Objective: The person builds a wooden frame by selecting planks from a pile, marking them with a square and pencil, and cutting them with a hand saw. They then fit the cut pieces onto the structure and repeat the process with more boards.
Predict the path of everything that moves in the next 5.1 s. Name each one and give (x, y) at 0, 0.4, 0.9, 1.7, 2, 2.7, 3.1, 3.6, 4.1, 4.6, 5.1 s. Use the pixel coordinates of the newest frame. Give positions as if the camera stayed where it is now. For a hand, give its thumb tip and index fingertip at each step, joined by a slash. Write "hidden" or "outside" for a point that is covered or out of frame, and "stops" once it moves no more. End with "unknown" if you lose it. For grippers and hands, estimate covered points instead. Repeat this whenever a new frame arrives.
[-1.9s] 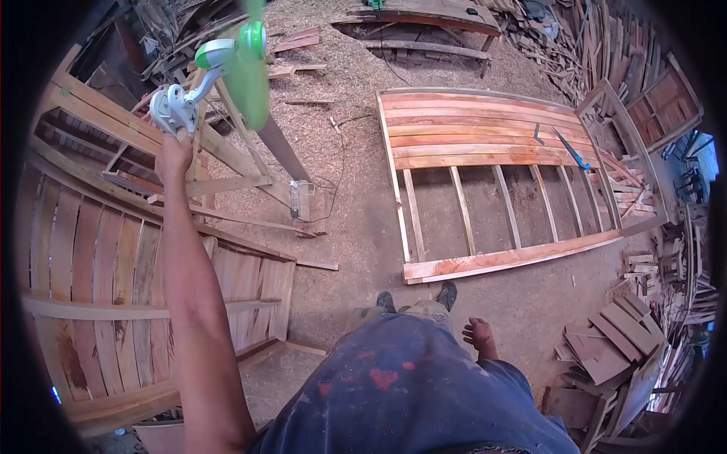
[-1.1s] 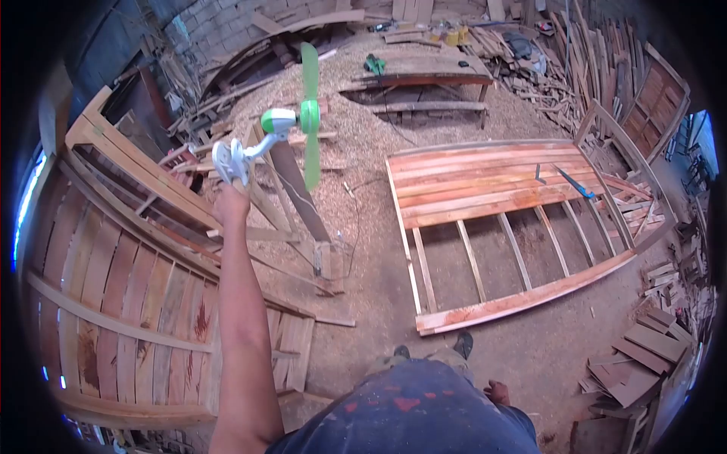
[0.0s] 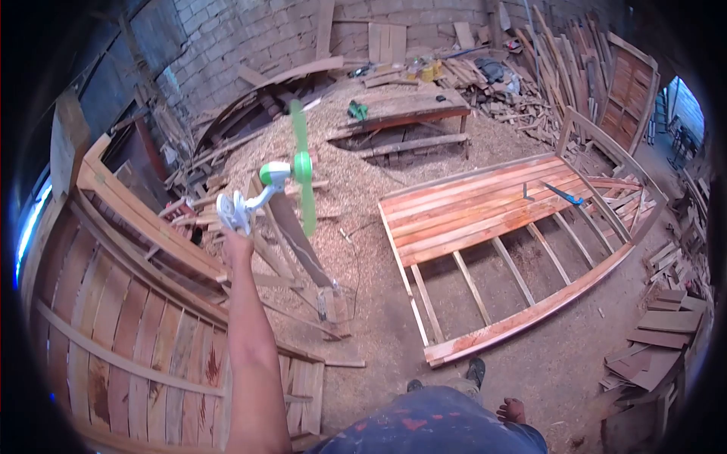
long reddish wooden plank: hidden hidden hidden hidden hidden hidden hidden hidden (638, 222) (638, 222) (629, 135)

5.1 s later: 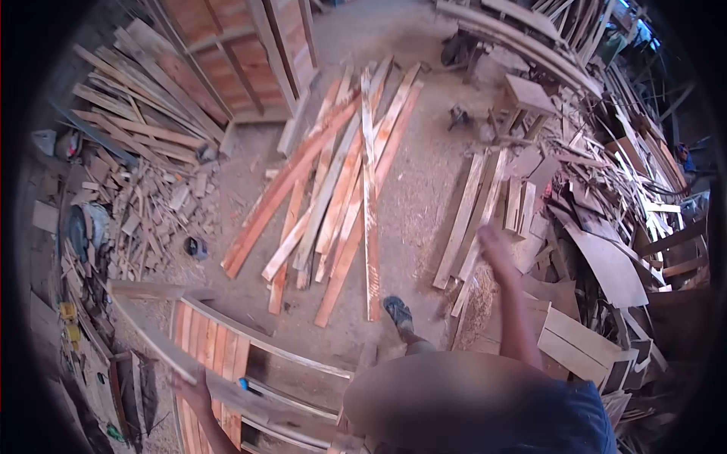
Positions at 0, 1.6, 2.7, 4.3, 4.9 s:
long reddish wooden plank: (176, 209) hidden (358, 422) (271, 385) outside

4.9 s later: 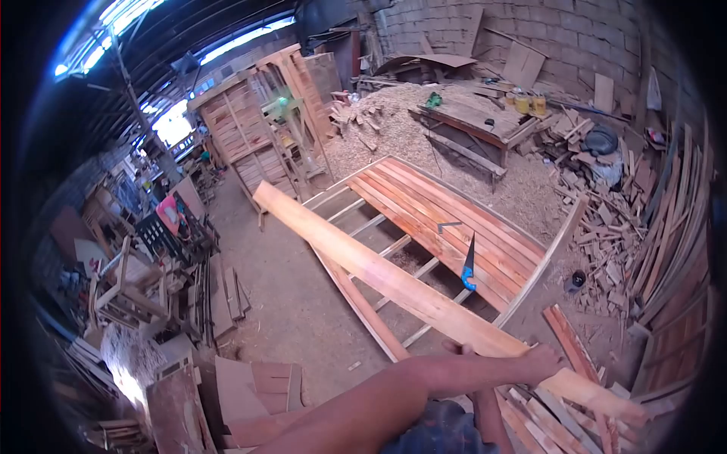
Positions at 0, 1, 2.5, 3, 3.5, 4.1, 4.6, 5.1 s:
long reddish wooden plank: (403, 289) (394, 259) (397, 271) (398, 274) stops
metal try square: (445, 225) (445, 225) (445, 225) (445, 225) (445, 225) (447, 248) (459, 303) (458, 308)
yellow pencil: hidden hidden hidden (489, 277) (487, 285) (487, 285) (493, 286) (460, 320)
left hand: (526, 390)/(553, 361) (368, 242)/(384, 234) (415, 286)/(427, 274) (416, 290)/(428, 276) (439, 259)/(433, 252) (442, 248)/(441, 247) (456, 299)/(460, 296) (459, 303)/(462, 300)
right hand: (458, 359)/(454, 356) (564, 398)/(571, 398) (475, 251)/(478, 246) (487, 273)/(487, 274) (490, 279)/(494, 278) (490, 281)/(494, 280) (491, 284)/(495, 281) (456, 324)/(463, 321)

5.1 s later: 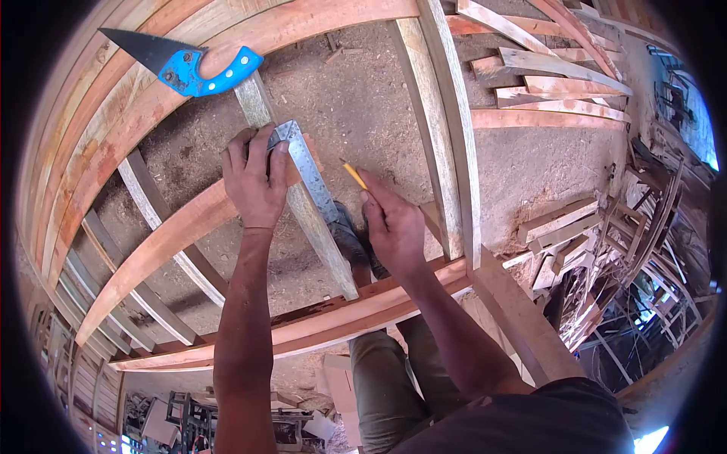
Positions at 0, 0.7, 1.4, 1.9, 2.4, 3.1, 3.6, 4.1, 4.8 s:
long reddish wooden plank: (176, 230) (176, 230) (176, 230) (175, 237) (155, 252) (164, 240) (166, 240) (165, 241) (163, 247)
hand saw with blue handle: (173, 62) (173, 62) (173, 62) (173, 62) (179, 68) (359, 231) (353, 246) (347, 213) (369, 252)
metal try square: (302, 159) (301, 156) (110, 102) stops
yellow pencil: (356, 176) (323, 170) hidden hidden hidden hidden hidden hidden hidden
left hand: (283, 146)/(272, 127) (281, 146)/(268, 125) (122, 121)/(110, 141) (291, 172)/(258, 158) (292, 179)/(265, 161) (293, 138)/(258, 161) (295, 139)/(253, 161) (294, 139)/(255, 162) (288, 175)/(264, 160)
right hand: (370, 199)/(369, 168) (350, 199)/(335, 174) unknown

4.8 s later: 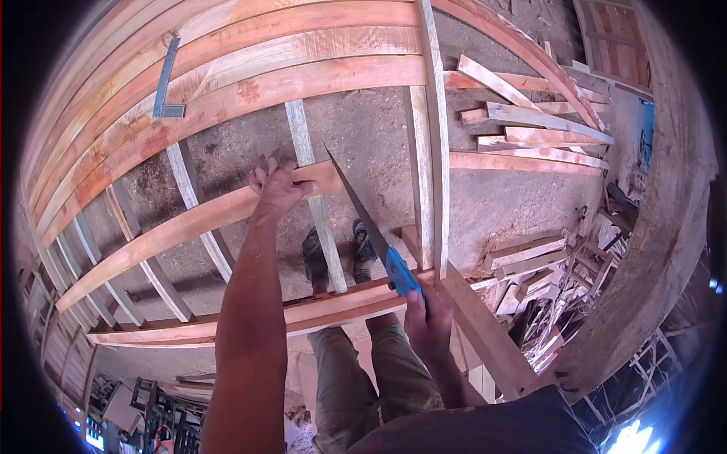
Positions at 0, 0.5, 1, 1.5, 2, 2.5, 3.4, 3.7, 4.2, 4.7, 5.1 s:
hand saw with blue handle: (378, 241) (380, 245) (378, 241) (373, 230) (375, 238) (368, 230) (337, 175) (356, 210) (354, 217) (356, 220) (386, 263)
right hand: (406, 280)/(404, 267) (408, 279)/(403, 274) (406, 276)/(401, 267) (399, 256)/(393, 256) (400, 266)/(396, 271) (397, 267)/(393, 264) (361, 202)/(363, 213) (380, 243)/(380, 244) (379, 247)/(379, 258) (376, 252)/(376, 246) (398, 302)/(400, 282)

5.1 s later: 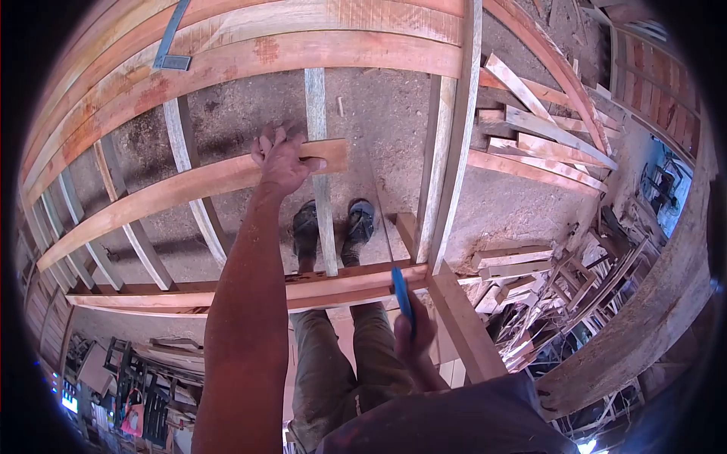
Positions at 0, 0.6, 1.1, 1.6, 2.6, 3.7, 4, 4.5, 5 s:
long reddish wooden plank: (176, 188) (183, 195) (231, 228) (271, 288) (303, 283) (188, 304) (195, 305) (279, 287) (281, 283)
hand saw with blue handle: (392, 261) (370, 128) (349, 18) (349, 18) (349, 18) (349, 18) (349, 18) (349, 18) hidden
left hand: (323, 169)/(305, 145) (323, 170)/(306, 140) (216, 207)/(203, 179) (305, 265)/(293, 262) (302, 269)/(288, 251) (228, 288)/(203, 281) (230, 286)/(206, 281) (224, 284)/(203, 282) (220, 278)/(198, 276)
right hand: (399, 303)/(403, 282) (330, 44)/(330, 22) (326, 225)/(328, 201) (361, 266)/(399, 247) (384, 265)/(410, 244) (385, 264)/(401, 247) (388, 262)/(402, 247) (384, 268)/(402, 246) (382, 267)/(401, 247)

